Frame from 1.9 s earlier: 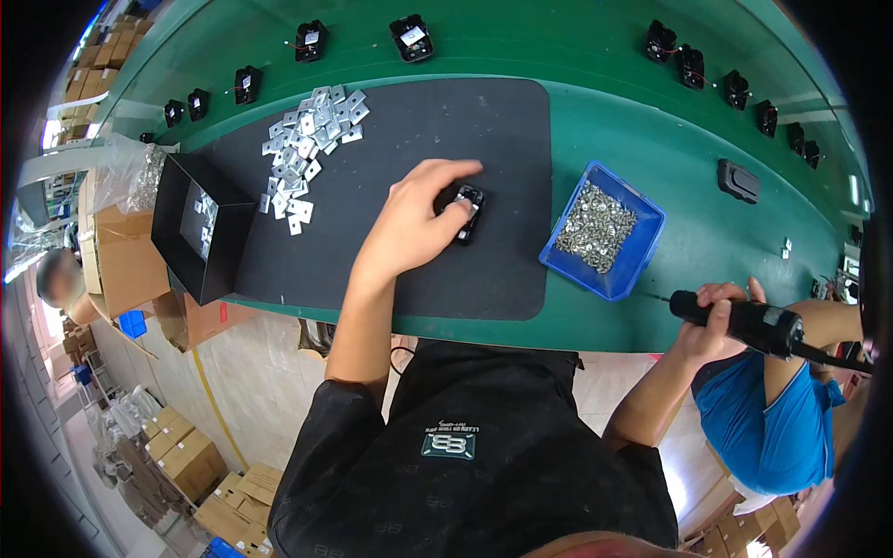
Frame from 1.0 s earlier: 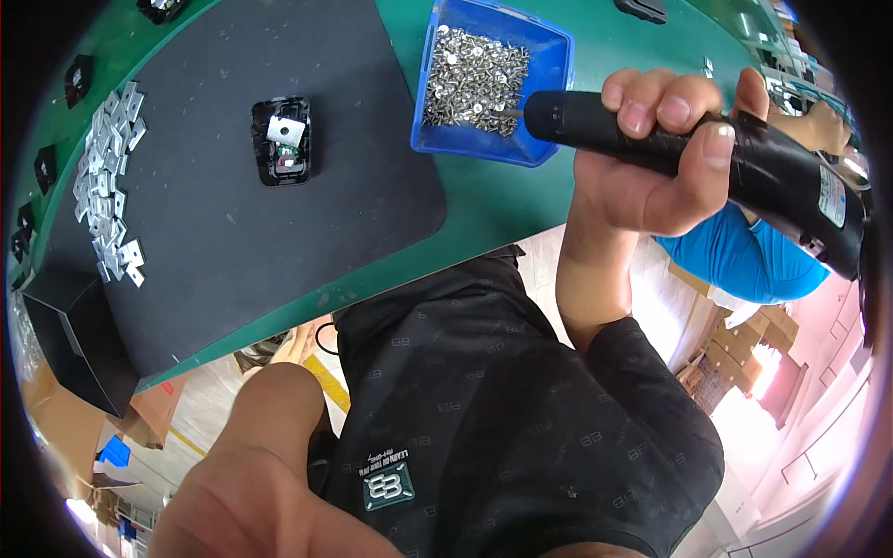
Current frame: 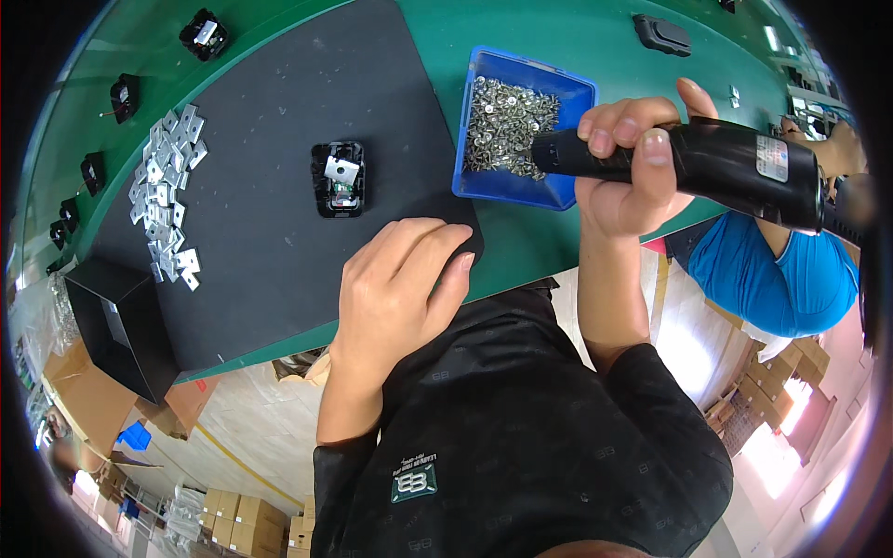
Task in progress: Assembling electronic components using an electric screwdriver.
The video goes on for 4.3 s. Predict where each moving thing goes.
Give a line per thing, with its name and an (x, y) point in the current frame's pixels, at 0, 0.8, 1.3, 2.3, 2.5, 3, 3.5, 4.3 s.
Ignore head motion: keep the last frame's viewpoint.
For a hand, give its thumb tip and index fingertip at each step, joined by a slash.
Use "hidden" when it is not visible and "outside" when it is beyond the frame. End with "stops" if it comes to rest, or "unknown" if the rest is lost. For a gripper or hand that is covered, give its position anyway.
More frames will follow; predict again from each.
black electric screwdriver: (684, 159) (741, 241) (746, 244) (733, 232) (728, 227) (711, 247) (695, 290) (705, 312)
black plastic housing: (339, 179) (339, 179) (339, 179) (339, 179) (339, 179) (383, 202) (441, 233) (450, 233)
small silver screw: hidden (558, 192) (561, 187) (541, 193) (540, 198) (480, 229) (410, 255) hidden
left hand: (460, 254)/(462, 237) (541, 202)/(549, 180) (547, 200)/(553, 178) (529, 230)/(518, 145) (375, 247)/(300, 120) (401, 242)/(361, 155) (468, 274)/(424, 170) (468, 273)/(448, 175)
right hand: (649, 132)/(687, 77) (800, 292)/(820, 199) (799, 296)/(823, 196) (783, 281)/(803, 163) (789, 277)/(805, 149) (760, 320)/(791, 145) (725, 383)/(804, 173) (673, 411)/(766, 251)

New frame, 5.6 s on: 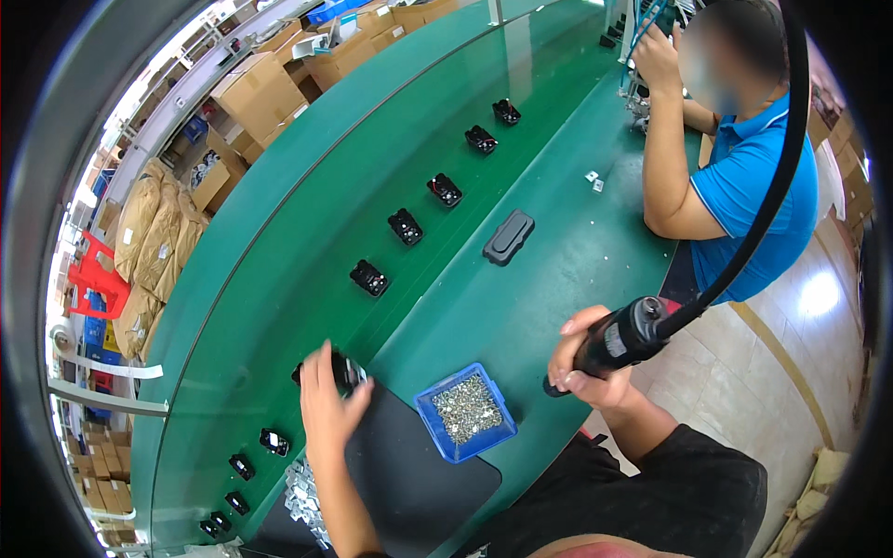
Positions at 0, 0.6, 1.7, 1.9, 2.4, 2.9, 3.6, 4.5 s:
black electric screwdriver: (614, 342) (566, 355) (551, 382) (553, 382) (555, 380) (552, 386) (560, 406) (592, 425)
black plastic housing: (345, 374) (403, 484) (403, 484) (403, 484) (403, 484) (405, 478) (397, 488) (397, 488)
left hand: (365, 386)/(326, 344) (361, 512)/(324, 506) (403, 498)/(381, 492) (406, 494)/(388, 483) (404, 495)/(397, 475) (402, 480)/(389, 469) (469, 429)/(459, 420) (477, 468)/(473, 464)
right hand: (560, 381)/(566, 327) (512, 404)/(509, 347) (557, 394)/(528, 324) unknown

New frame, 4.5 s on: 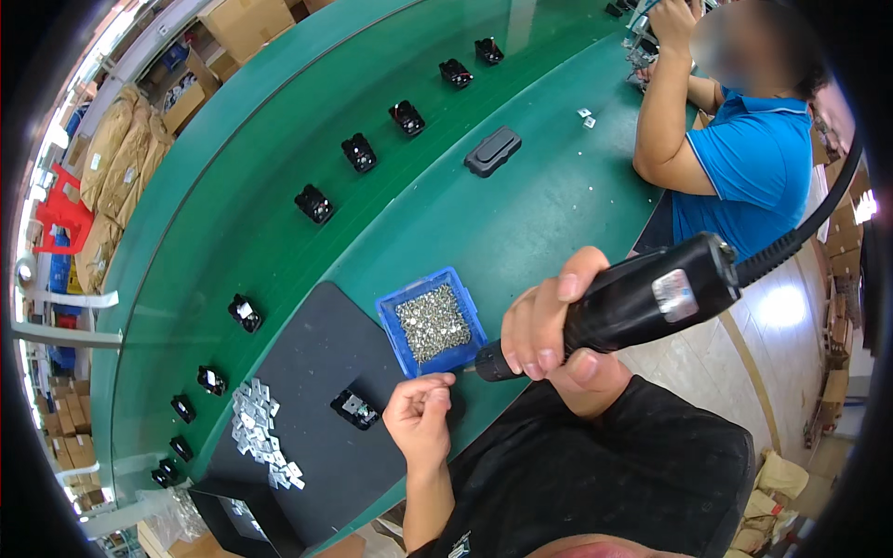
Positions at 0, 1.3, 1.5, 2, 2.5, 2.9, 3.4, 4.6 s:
black electric screwdriver: (614, 310) (538, 370) (526, 367) (506, 358) (456, 405) (460, 391) (461, 386) (484, 367)
black plastic housing: (356, 407) (356, 407) (356, 407) (362, 399) (429, 409) (430, 408) (432, 406) hidden
small metal plate: (353, 405) (353, 405) (353, 405) (358, 395) (423, 405) (424, 404) (427, 402) hidden
small silver screw: hidden (450, 377) (406, 399) (405, 410) (369, 433) (376, 428) (380, 425) (441, 401)
left hand: (446, 384)/(443, 379) (442, 387)/(440, 369) (439, 386)/(437, 357) (387, 417)/(334, 382) (461, 426)/(406, 376) (464, 427)/(403, 372) (464, 424)/(410, 369) (441, 404)/(433, 395)
right hand: (580, 377)/(567, 278) (589, 418)/(569, 298) (570, 416)/(547, 321) (553, 387)/(498, 267) (491, 443)/(442, 338) (491, 438)/(440, 305) (493, 421)/(440, 314) (529, 386)/(474, 294)

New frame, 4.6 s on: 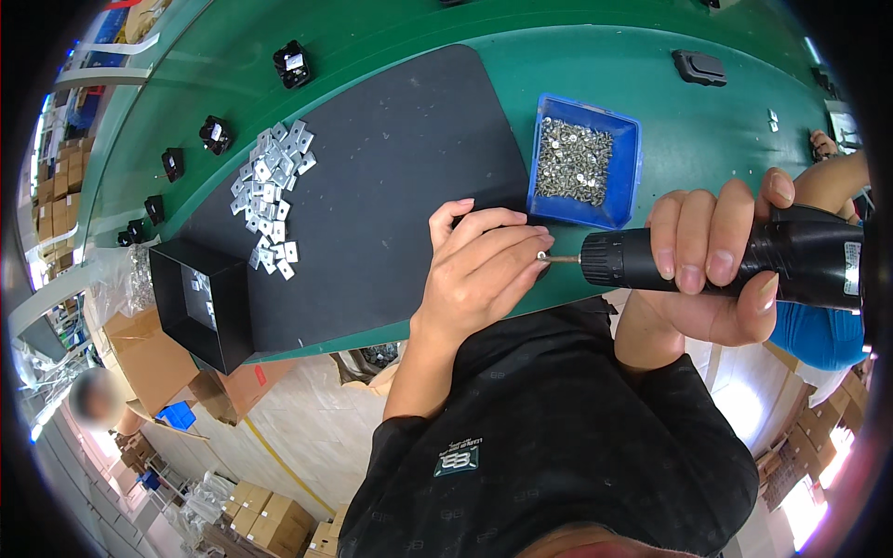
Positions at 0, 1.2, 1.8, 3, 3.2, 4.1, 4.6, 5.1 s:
black electric screwdriver: (728, 259) (734, 254) (728, 250) (717, 248) (706, 255) (695, 261) stops
black plastic housing: hidden hidden (450, 233) (450, 233) (475, 235) (522, 267) (523, 266) (527, 278)
small metal plate: hidden hidden hidden (467, 237) (472, 229) (519, 260) (520, 259) (523, 269)
small silver screw: (541, 257) (544, 257) (544, 257) (536, 246) (517, 252) (512, 261) (514, 259) hidden
left hand: (536, 260)/(540, 244) (539, 264)/(544, 247) (544, 262)/(547, 252) (478, 277)/(429, 200) (483, 271)/(449, 202) (538, 305)/(516, 221) (539, 304)/(518, 219) (548, 314)/(526, 234)
right hand: (767, 316)/(777, 180) (780, 303)/(778, 147) (762, 315)/(766, 146) (748, 313)/(767, 175) (735, 327)/(754, 154) (704, 330)/(725, 169) (707, 327)/(725, 179) (675, 325)/(697, 240)

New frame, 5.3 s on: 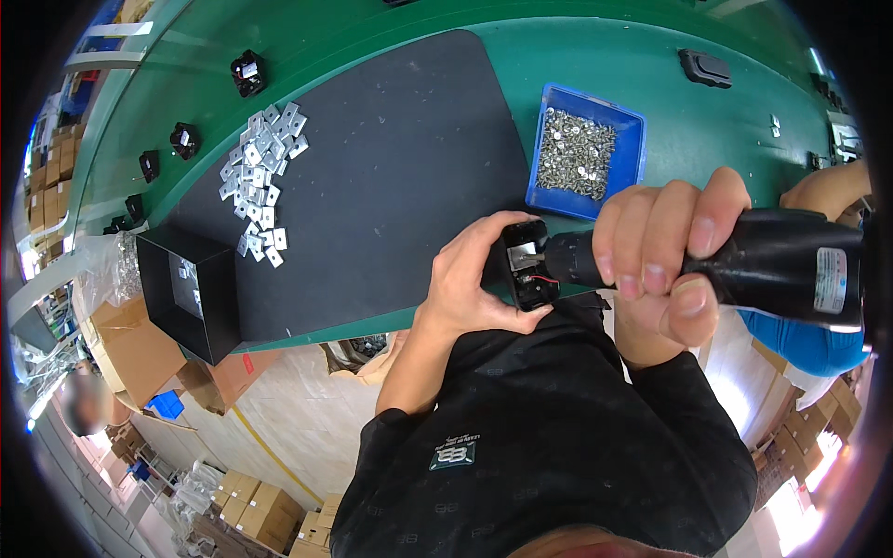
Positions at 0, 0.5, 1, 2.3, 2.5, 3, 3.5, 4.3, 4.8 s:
black electric screwdriver: (712, 258) (725, 232) (782, 228) (773, 222) (771, 231) (768, 245) (766, 252) stops
black plastic housing: (527, 265) (530, 284) (334, 42) (274, 29) stops
small metal plate: (522, 255) (525, 270) (329, 40) (275, 24) stops
left hand: (547, 302)/(525, 217) (535, 317)/(539, 240) (349, 89)/(324, 32) (403, 182)/(350, 117) (277, 149)/(260, 135) (271, 146)/(266, 138) (388, 166)/(381, 156) (391, 152)/(380, 145) (401, 153)/(385, 126)
right hand: (693, 306)/(710, 229) (773, 315)/(781, 167) (792, 247)/(801, 181) (769, 220)/(784, 175) (764, 226)/(779, 181) (760, 237)/(780, 194) (756, 247)/(776, 200) (750, 248)/(771, 199) (745, 249)/(768, 201)

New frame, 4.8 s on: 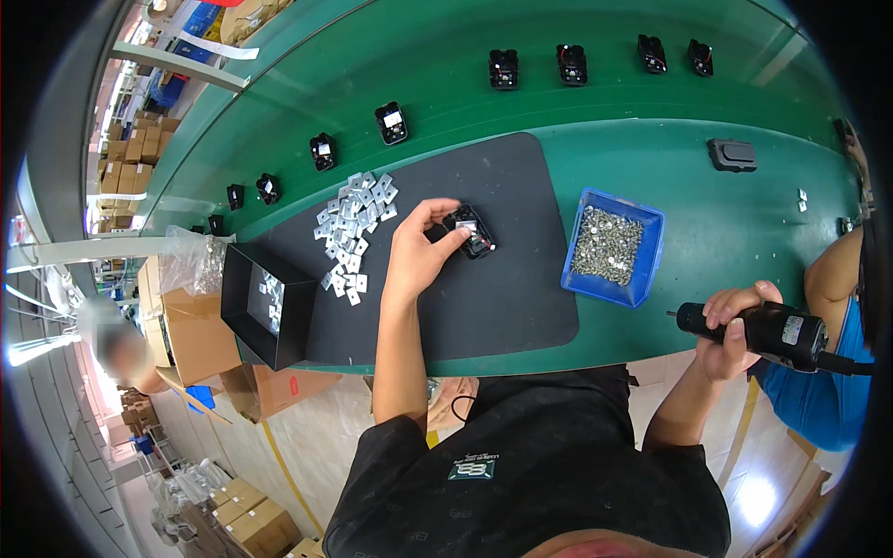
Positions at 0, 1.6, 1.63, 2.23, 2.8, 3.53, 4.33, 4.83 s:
black electric screwdriver: (754, 331) (727, 278) (727, 275) (721, 257) (723, 262) (728, 269) (775, 341) (772, 332)
small metal plate: (466, 226) (472, 237) (472, 235) (479, 233) (482, 222) stops
left hand: (467, 232)/(456, 207) (466, 241)/(455, 231) (466, 241)/(456, 232) (471, 237)/(465, 231) (475, 228)/(466, 206) (462, 217)/(456, 192) (608, 264)/(610, 256) (608, 271)/(609, 261)
right hand: (736, 325)/(764, 278) (692, 272)/(723, 236) (692, 269)/(722, 232) (688, 263)/(715, 219) (685, 266)/(717, 222) (692, 269)/(722, 225) (767, 351)/(796, 282) (779, 367)/(811, 272)

